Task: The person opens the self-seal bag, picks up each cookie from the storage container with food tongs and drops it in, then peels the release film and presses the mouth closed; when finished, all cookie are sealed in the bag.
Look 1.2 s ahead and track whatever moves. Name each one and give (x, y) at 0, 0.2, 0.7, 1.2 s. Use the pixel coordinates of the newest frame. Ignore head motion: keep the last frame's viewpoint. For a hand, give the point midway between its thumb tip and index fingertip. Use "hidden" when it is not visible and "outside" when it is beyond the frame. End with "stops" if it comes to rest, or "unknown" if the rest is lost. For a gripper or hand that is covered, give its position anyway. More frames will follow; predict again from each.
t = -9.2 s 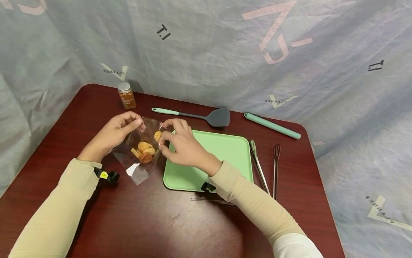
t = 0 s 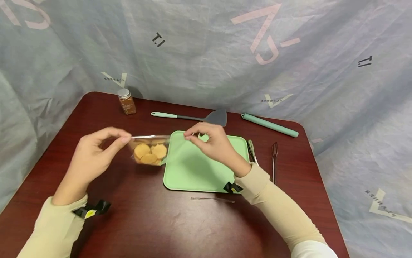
clear self-seal bag of cookies: (151, 150) (143, 165) (146, 167) (148, 162)
left hand: (131, 138) (120, 153) (131, 145) (135, 138)
right hand: (188, 137) (180, 153) (174, 151) (173, 140)

